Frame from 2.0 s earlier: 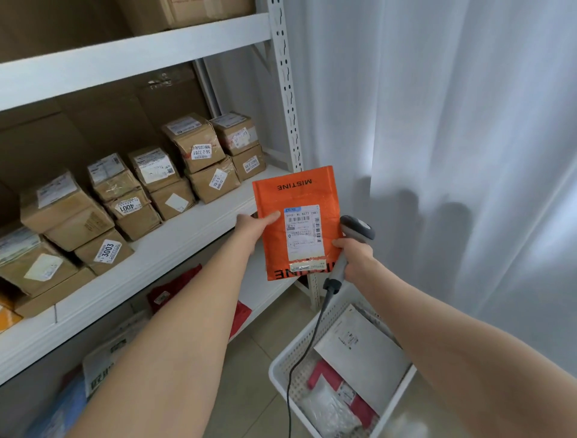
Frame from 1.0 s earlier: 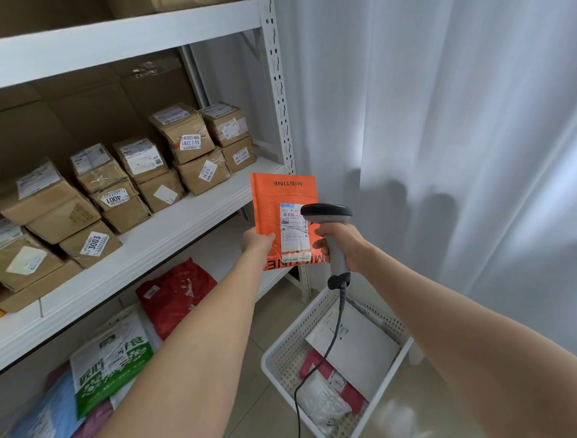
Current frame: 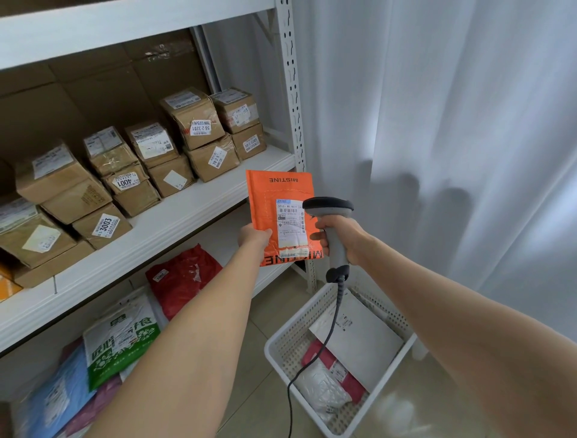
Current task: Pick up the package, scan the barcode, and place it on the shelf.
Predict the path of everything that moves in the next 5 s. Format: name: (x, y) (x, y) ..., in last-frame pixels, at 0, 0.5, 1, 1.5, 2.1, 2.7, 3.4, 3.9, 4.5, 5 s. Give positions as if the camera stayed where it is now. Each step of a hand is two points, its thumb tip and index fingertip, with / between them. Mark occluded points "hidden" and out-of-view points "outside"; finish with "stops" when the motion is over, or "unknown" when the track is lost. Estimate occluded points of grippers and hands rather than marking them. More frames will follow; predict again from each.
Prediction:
corded barcode scanner: (332, 217) (293, 249) (221, 281) (169, 290) (98, 353) (66, 394) (101, 346) (220, 310) (321, 277) (373, 278)
orange Mistine mailer: (283, 218) (248, 265) (181, 303) (139, 310) (59, 378) (39, 407) (39, 398) stops
left hand: (268, 230)/(269, 228) (233, 274)/(230, 274) (161, 316)/(163, 314) (124, 340)/(122, 329) (34, 410)/(24, 400) (37, 425)/(37, 421) (69, 366)/(73, 364) (167, 316)/(177, 308) (256, 266)/(264, 260) (317, 264)/(321, 261)
right hand: (316, 229)/(316, 229) (279, 263)/(288, 263) (206, 297)/(213, 295) (159, 309)/(162, 304) (88, 373)/(85, 371) (53, 415)/(51, 413) (88, 362)/(85, 362) (206, 323)/(203, 325) (304, 283)/(304, 284) (356, 280)/(358, 279)

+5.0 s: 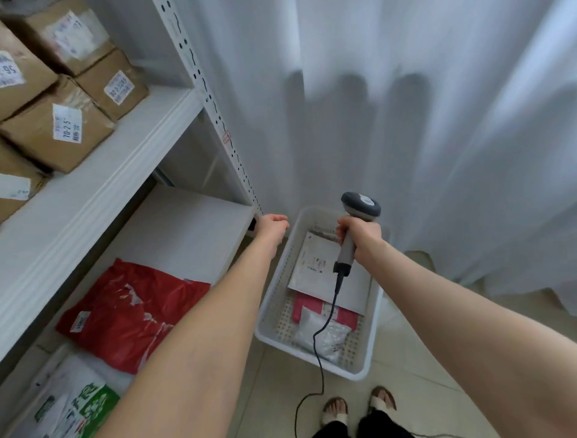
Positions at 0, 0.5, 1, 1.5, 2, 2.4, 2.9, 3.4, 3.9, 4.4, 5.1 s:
corded barcode scanner: (359, 214) (380, 215) (359, 251) (348, 260) (347, 257) (342, 231) (325, 175) (352, 104) (350, 99) (343, 109) (356, 100)
large white padded envelope: (328, 273) (328, 273) (328, 273) (330, 271) (331, 271) (321, 253) (294, 223) (288, 177) (287, 169) (269, 182) (271, 183)
left hand: (285, 225)/(288, 218) (326, 238)/(323, 235) (330, 277)/(323, 281) (323, 280)/(318, 287) (322, 271)/(315, 274) (313, 253)/(308, 255) (272, 207)/(263, 207) (241, 147)/(228, 148) (216, 136)/(204, 139) (204, 156)/(191, 162) (208, 155)/(195, 163)
right hand: (339, 225)/(342, 223) (367, 226)/(369, 224) (350, 258)/(353, 257) (340, 267)/(343, 266) (339, 263)/(341, 262) (332, 240)/(336, 238) (318, 195)/(320, 191) (344, 134)/(342, 123) (336, 130)/(342, 127) (335, 137)/(336, 137) (349, 133)/(349, 131)

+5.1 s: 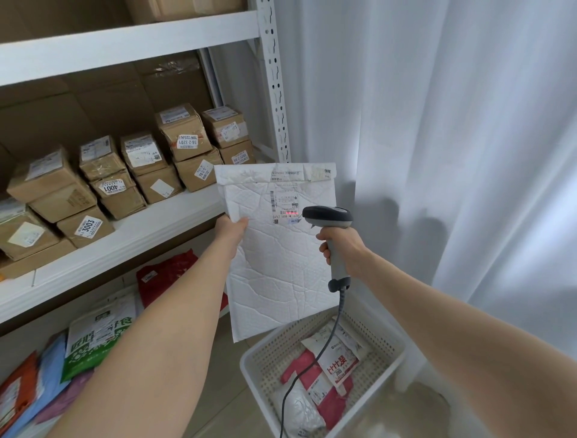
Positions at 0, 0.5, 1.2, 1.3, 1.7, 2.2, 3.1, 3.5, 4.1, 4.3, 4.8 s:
corded barcode scanner: (330, 225) (334, 227) (324, 226) (324, 225) (321, 230) (308, 265) (212, 288) (180, 272) (165, 286) (160, 296) (163, 299)
large white padded envelope: (279, 248) (280, 248) (278, 248) (278, 248) (265, 258) (230, 312) (172, 343) (149, 318) (144, 316) (147, 322) (148, 317)
left hand: (246, 218)/(241, 218) (246, 219)/(241, 218) (242, 220)/(236, 219) (241, 220)/(236, 220) (229, 230)/(224, 230) (172, 288)/(169, 289) (96, 361)/(94, 366) (85, 326)/(72, 314) (101, 318)/(87, 307) (96, 333)/(98, 325) (110, 334)/(101, 325)
right hand: (319, 241)/(319, 240) (323, 238)/(322, 239) (315, 242)/(314, 241) (313, 242)/(313, 241) (306, 243)/(307, 242) (298, 283)/(304, 282) (203, 304)/(208, 304) (170, 287)/(172, 286) (157, 299)/(158, 295) (153, 307)/(155, 303) (154, 308)/(156, 306)

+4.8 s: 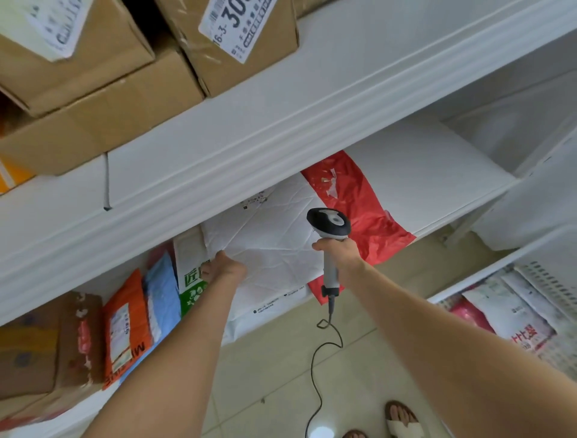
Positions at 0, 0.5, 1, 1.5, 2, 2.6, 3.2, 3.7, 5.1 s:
corded barcode scanner: (330, 233) (382, 223) (573, 247) outside outside (573, 338) outside outside hidden
large white padded envelope: (266, 239) (253, 228) stops
white bag with red print: (509, 316) (509, 316) (509, 316) (509, 316) (509, 316) (498, 312) (530, 312) outside outside
left hand: (238, 272)/(219, 253) (304, 232)/(291, 217) (457, 229)/(436, 213) outside outside/(573, 322) (534, 333)/(501, 331) (550, 323)/(532, 317) outside unknown
right hand: (315, 247)/(322, 245) (360, 236)/(370, 236) (538, 256)/(545, 254) outside outside (554, 337)/(558, 341) outside outside unknown

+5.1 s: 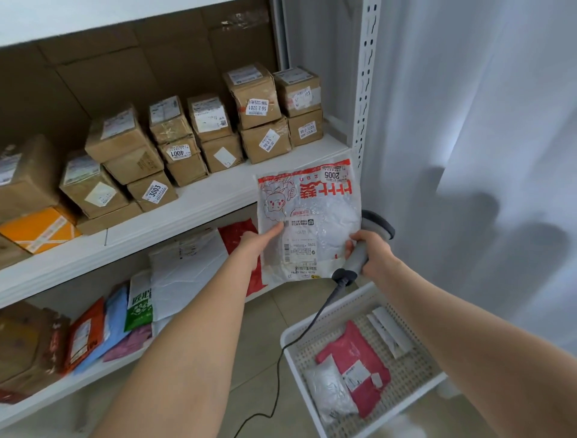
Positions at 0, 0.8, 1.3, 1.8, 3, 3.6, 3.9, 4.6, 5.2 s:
corded barcode scanner: (368, 238) (368, 225) (367, 229) (366, 226) (356, 240) (361, 265) (369, 308) (297, 345) (171, 305)
white bag with red print: (308, 221) (307, 205) (309, 198) (313, 196) (303, 187) (310, 203) (308, 221) (245, 297) (155, 310)
left hand: (287, 221)/(257, 238) (296, 229)/(288, 224) (291, 222)/(285, 216) (295, 214)/(290, 209) (283, 203)/(279, 197) (287, 222)/(284, 214) (282, 246)/(279, 236) (209, 320)/(207, 306) (111, 321)/(114, 318)
right hand: (348, 241)/(350, 240) (353, 239)/(353, 236) (352, 239)/(353, 238) (351, 236)/(351, 237) (347, 257)/(351, 261) (349, 283)/(351, 286) (354, 326)/(361, 336) (270, 361)/(282, 349) (155, 325)/(170, 314)

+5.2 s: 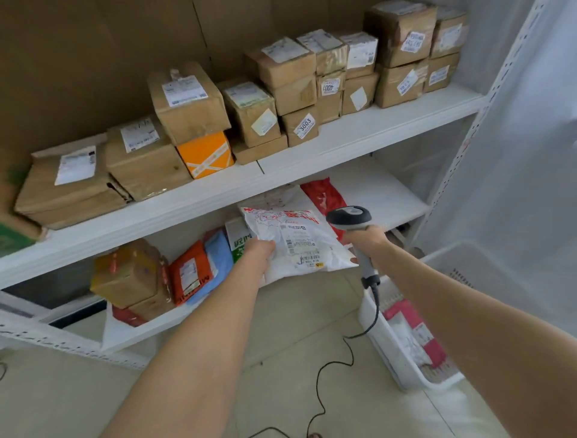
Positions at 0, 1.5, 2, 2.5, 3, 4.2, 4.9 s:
corded barcode scanner: (352, 227) (228, 245) (241, 237) (336, 225) (471, 261) (449, 327) (437, 321)
white bag with red print: (296, 242) (208, 268) (214, 262) (211, 246) (211, 246) hidden hidden
small white plastic parcel: (408, 341) (408, 341) (408, 341) (408, 341) (408, 341) (408, 341) (413, 326)
left hand: (274, 245)/(268, 245) (191, 272)/(184, 260) (196, 259)/(192, 254) (295, 228)/(292, 219) (411, 247)/(407, 238) (414, 330)/(415, 316) (415, 315)/(414, 310)
right hand: (342, 244)/(346, 237) (224, 259)/(226, 253) (235, 249)/(236, 246) (325, 234)/(327, 230) (452, 266)/(456, 264) (438, 323)/(438, 325) (427, 320)/(428, 321)

